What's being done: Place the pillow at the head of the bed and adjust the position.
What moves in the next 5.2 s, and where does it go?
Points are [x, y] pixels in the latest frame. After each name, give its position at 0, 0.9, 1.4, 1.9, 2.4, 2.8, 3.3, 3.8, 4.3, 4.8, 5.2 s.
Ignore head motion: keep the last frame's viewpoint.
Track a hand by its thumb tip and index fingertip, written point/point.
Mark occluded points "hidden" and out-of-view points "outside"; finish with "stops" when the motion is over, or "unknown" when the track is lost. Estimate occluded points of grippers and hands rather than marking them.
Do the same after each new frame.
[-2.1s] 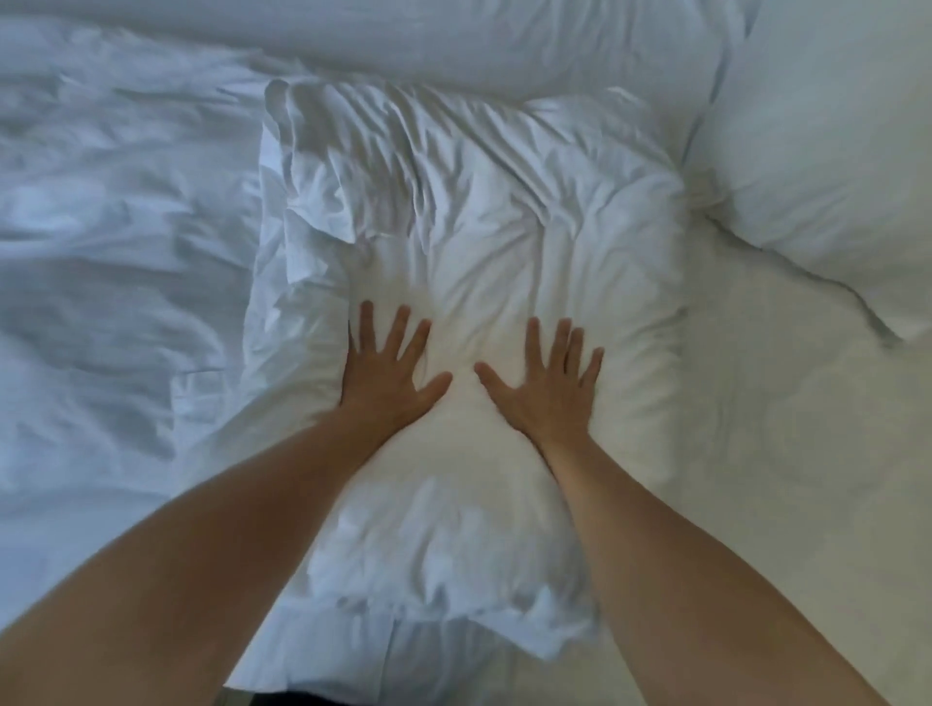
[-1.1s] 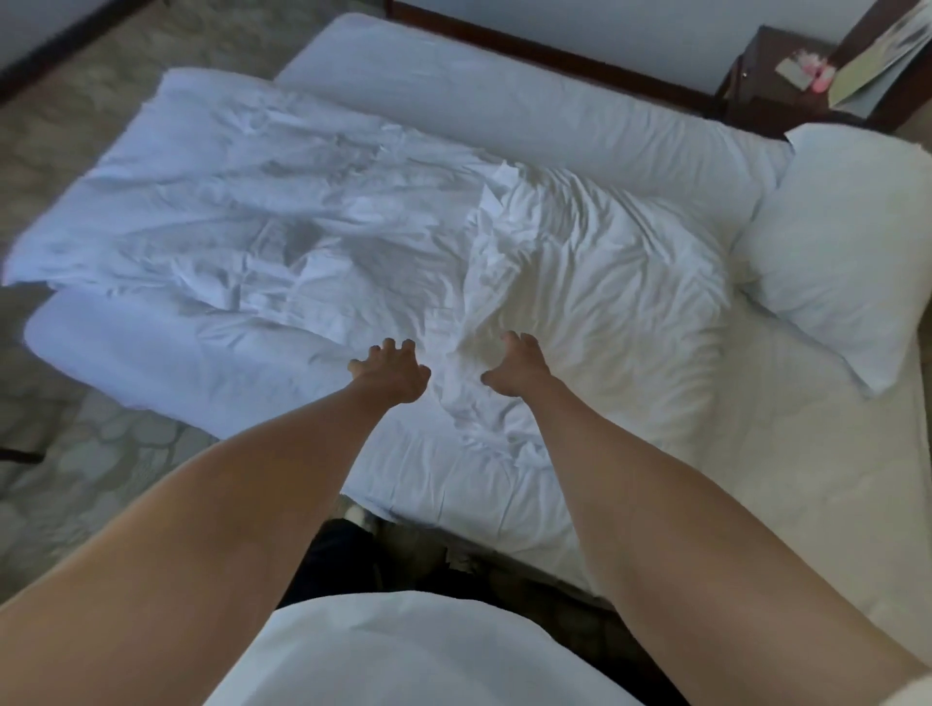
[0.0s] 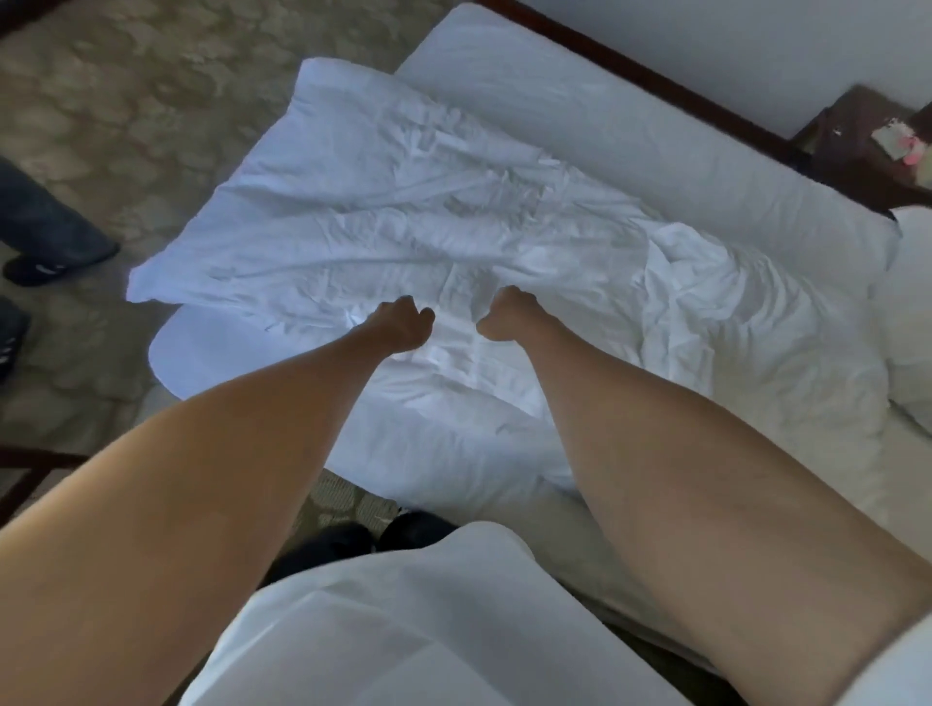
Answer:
white duvet: [517, 277] [517, 277] [349, 202] [441, 184] [638, 302] [711, 347] [699, 337] [690, 325] [688, 330] [656, 305] [615, 311]
left hand: [424, 309]/[404, 310] [209, 259]/[174, 267] [218, 233]/[187, 253] [369, 176]/[357, 158] [612, 386]/[647, 367] [621, 430]/[659, 423] [646, 403]/[680, 382] [690, 333]/[690, 333] [647, 253]/[650, 215] [621, 266]/[617, 203] [605, 282]/[599, 230]
right hand: [486, 327]/[497, 313] [246, 237]/[272, 230] [259, 225]/[276, 224] [402, 111]/[349, 146] [718, 319]/[651, 326] [722, 377]/[688, 393] [712, 390]/[699, 415] [710, 305]/[709, 322] [672, 249]/[691, 244] [630, 239]/[653, 232] [602, 268]/[632, 251]

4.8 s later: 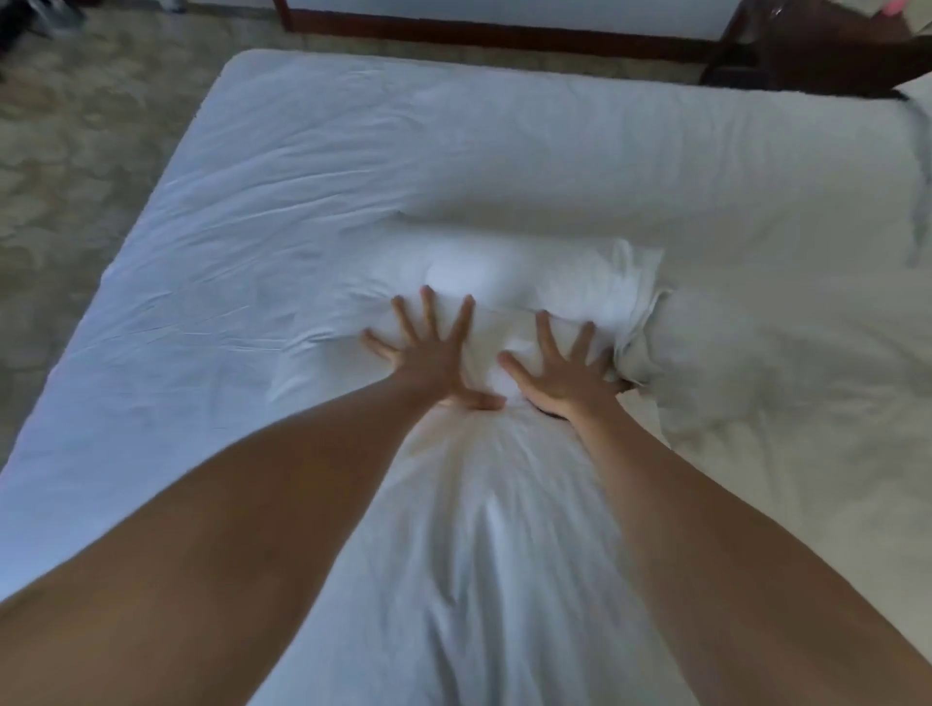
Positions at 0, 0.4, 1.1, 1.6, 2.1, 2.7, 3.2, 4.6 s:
white duvet: [582, 451] [538, 440] [604, 608] outside outside outside outside outside
left hand: [504, 402]/[464, 296] [509, 397]/[473, 321] [473, 654]/[453, 593] outside/[229, 701] outside outside outside outside
right hand: [501, 353]/[542, 313] [494, 381]/[534, 331] [493, 672]/[539, 578] outside outside outside outside outside

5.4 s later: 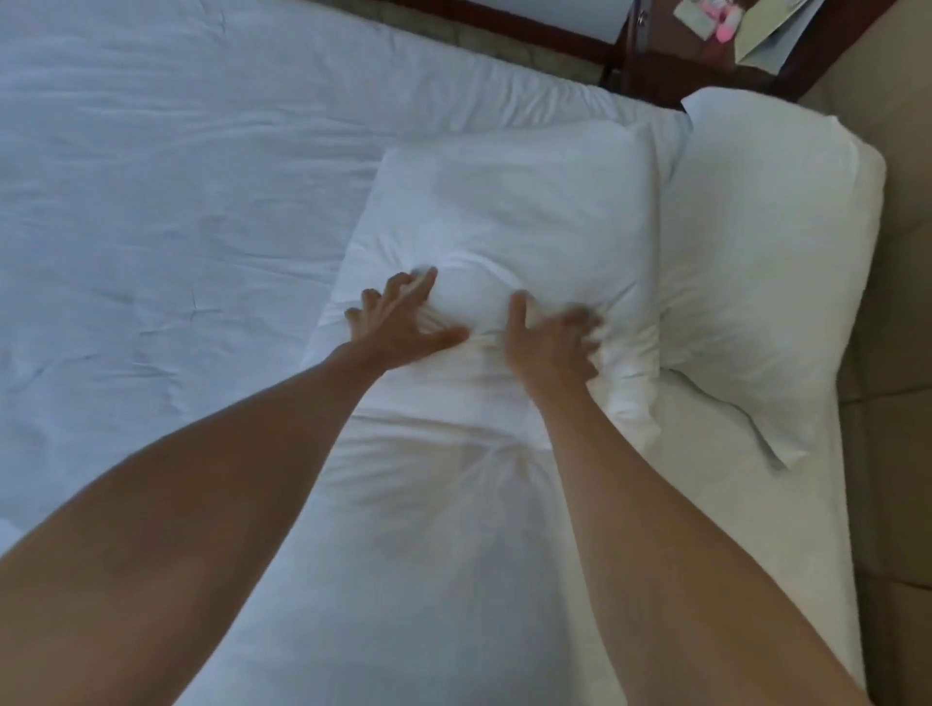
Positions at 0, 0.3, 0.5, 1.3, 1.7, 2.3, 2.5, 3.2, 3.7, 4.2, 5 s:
white duvet: [466, 408] [473, 411] [492, 405] [467, 406] [463, 413] [464, 386] [455, 390] [456, 411] [458, 391] [649, 508] [674, 551]
left hand: [466, 333]/[432, 270] [473, 304]/[475, 281] [495, 320]/[489, 240] [505, 302]/[484, 260] [489, 405]/[472, 365] [490, 647]/[452, 556] [457, 629]/[401, 514] [389, 501]/[283, 431] [394, 485]/[327, 476] [685, 654]/[601, 634] outside/[765, 703]
right hand: [519, 299]/[586, 309] [493, 264]/[537, 239] [502, 274]/[543, 250] [498, 279]/[524, 256] [504, 380]/[529, 338] [533, 615]/[578, 550] [546, 621]/[654, 580] [560, 549]/[625, 541] [577, 525]/[609, 529] outside outside

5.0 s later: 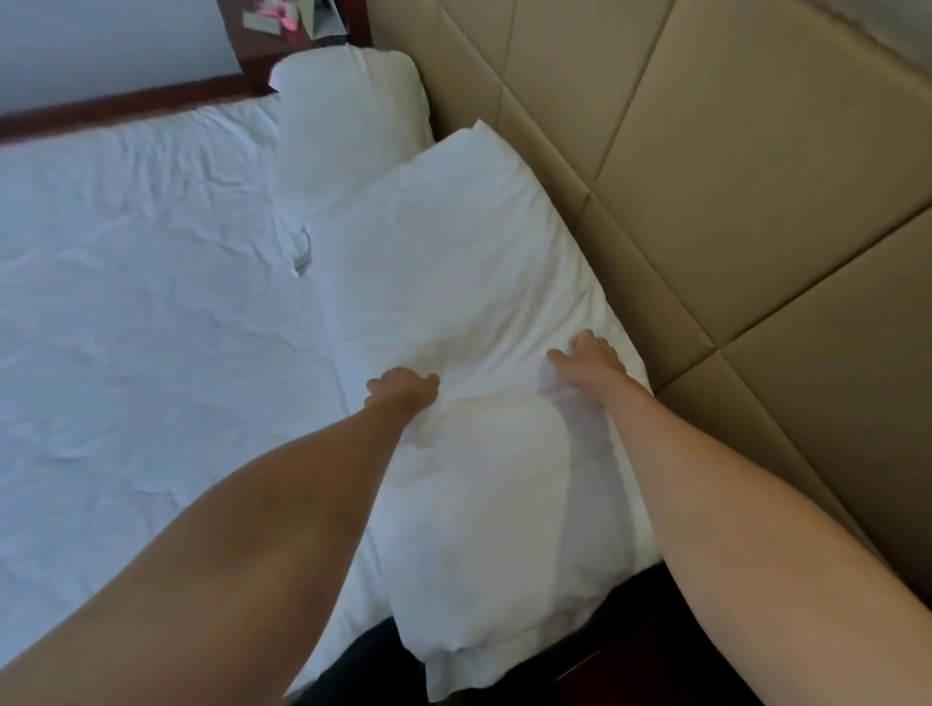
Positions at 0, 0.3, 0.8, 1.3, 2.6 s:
white pillow: [347, 128] [347, 128] [347, 128] [347, 128] outside
left hand: [432, 372]/[395, 382] [395, 332]/[384, 328] [282, 197]/[274, 197] [354, 229]/[320, 179] outside
right hand: [552, 349]/[572, 345] [497, 308]/[507, 304] [348, 170]/[362, 159] [357, 218]/[371, 162] outside

